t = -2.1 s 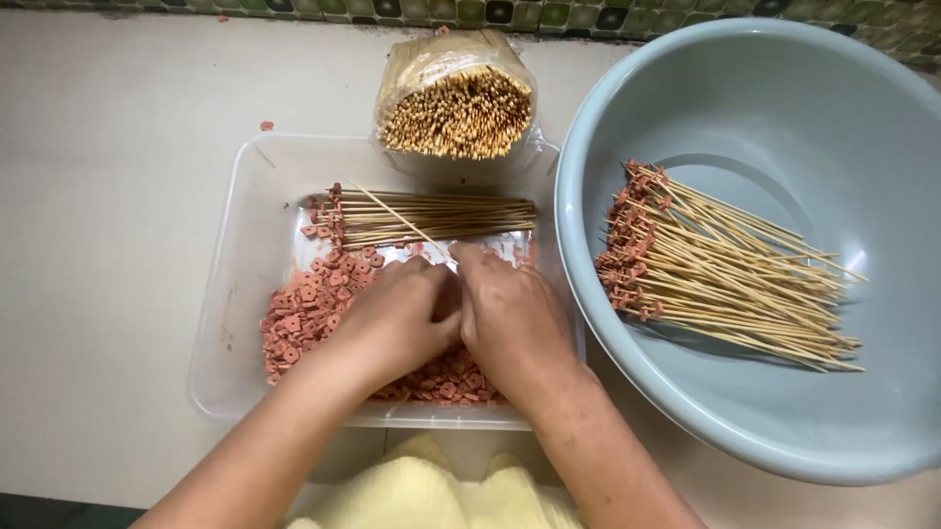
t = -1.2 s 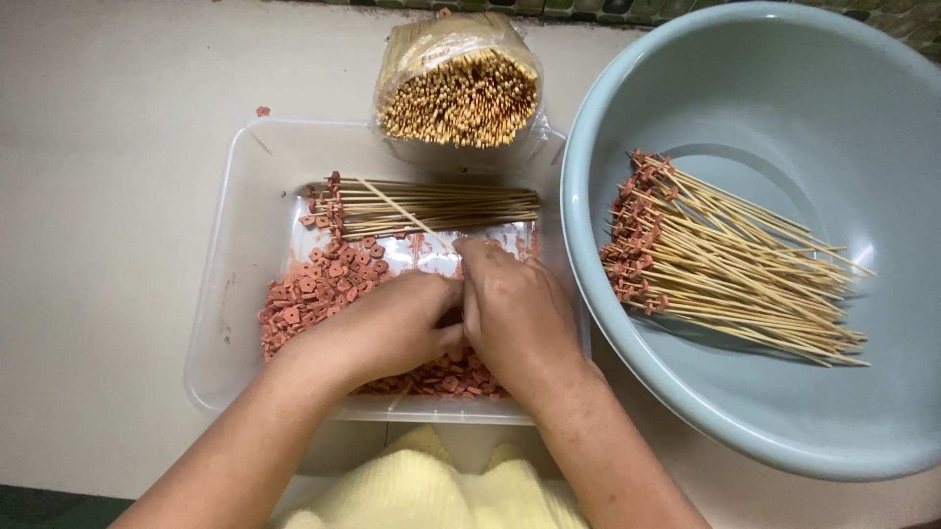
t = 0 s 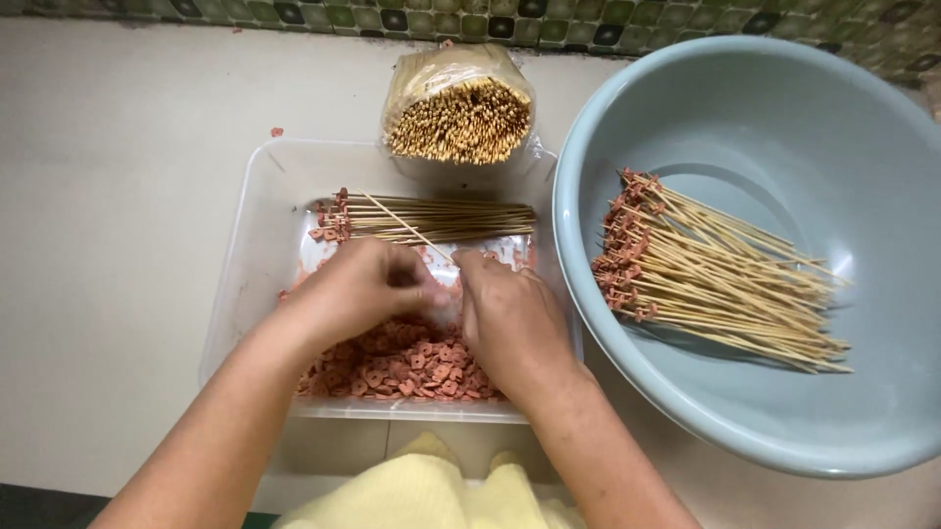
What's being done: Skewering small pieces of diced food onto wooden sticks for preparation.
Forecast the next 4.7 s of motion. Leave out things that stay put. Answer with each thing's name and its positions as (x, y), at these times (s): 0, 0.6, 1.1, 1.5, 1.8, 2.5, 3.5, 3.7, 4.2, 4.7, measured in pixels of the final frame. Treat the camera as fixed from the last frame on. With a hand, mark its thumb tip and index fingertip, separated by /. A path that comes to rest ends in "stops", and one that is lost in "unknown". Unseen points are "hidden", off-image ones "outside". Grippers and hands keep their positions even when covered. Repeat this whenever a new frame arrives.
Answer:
left hand: (450, 299)/(437, 304) (358, 198)/(359, 191) (355, 199)/(357, 189) (360, 203)/(360, 193) (367, 213)/(372, 198) (380, 222)/(376, 191) (399, 218)/(390, 215) (424, 184)/(405, 190) (431, 167)/(427, 159) (455, 158)/(448, 152)
right hand: (470, 281)/(454, 265) (469, 288)/(434, 252) (469, 289)/(431, 253) (467, 289)/(435, 259) (469, 288)/(438, 251) (475, 284)/(453, 262) (462, 287)/(450, 255) (465, 289)/(453, 261) (463, 295)/(450, 264) (474, 279)/(459, 241)

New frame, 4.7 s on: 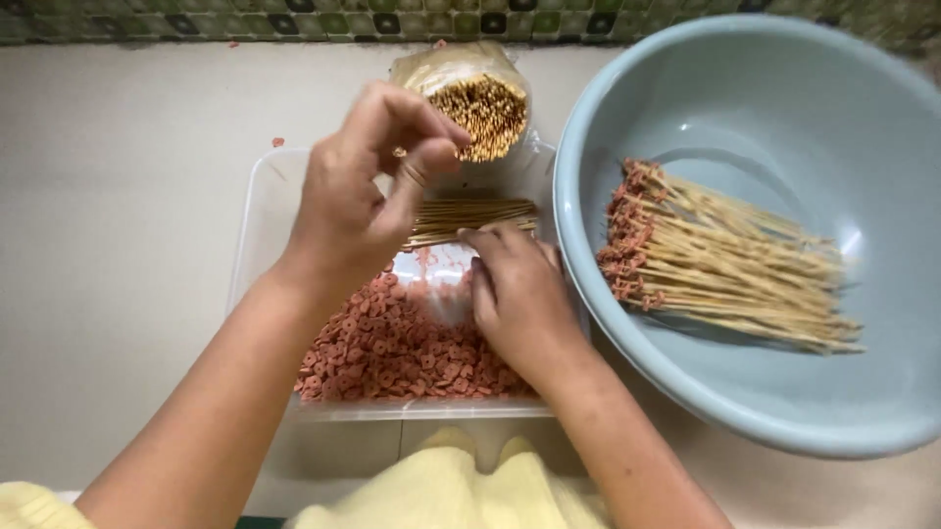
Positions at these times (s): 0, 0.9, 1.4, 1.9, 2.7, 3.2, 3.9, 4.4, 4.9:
wooden skewer: hidden (474, 246) (456, 249) (458, 243) (461, 244) (465, 248) (456, 246) (458, 240) (448, 242)
left hand: (451, 148)/(443, 142) (510, 332)/(503, 348) (495, 385)/(480, 335) (492, 329)/(492, 322) (483, 334)/(480, 325) (490, 301)/(487, 292) (381, 181)/(381, 174) (388, 180)/(386, 171) (382, 191)/(381, 178)
right hand: (478, 269)/(461, 233) (470, 260)/(451, 243) (472, 264)/(455, 250) (476, 258)/(456, 246) (480, 262)/(463, 252) (481, 260)/(463, 249) (482, 268)/(450, 235) (486, 261)/(448, 222) (476, 273)/(441, 237)

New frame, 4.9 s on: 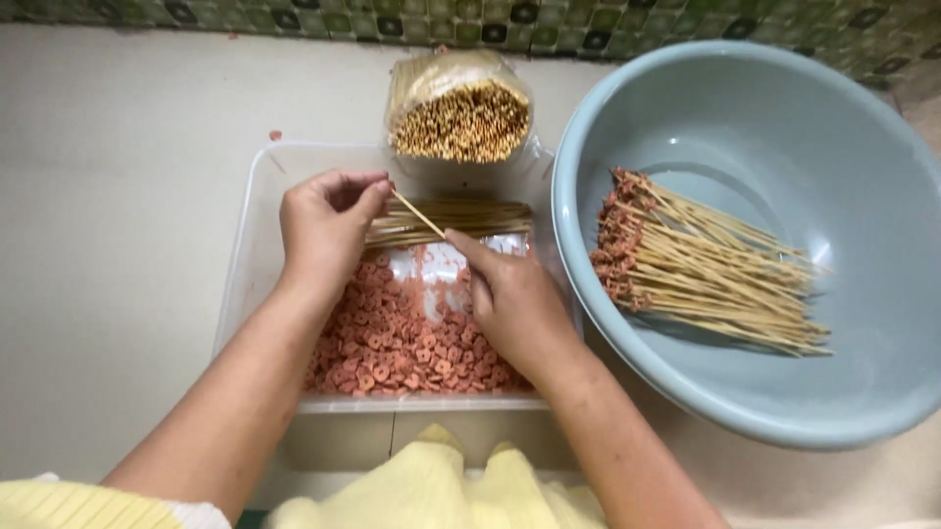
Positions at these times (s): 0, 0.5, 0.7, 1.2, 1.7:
left hand: (387, 191)/(386, 178) (399, 204)/(403, 190) (416, 223)/(424, 206) (421, 207)/(417, 190) (386, 205)/(384, 195)
right hand: (478, 275)/(445, 239) (479, 278)/(449, 245) (481, 278)/(449, 244) (475, 276)/(444, 243) (487, 274)/(463, 232)

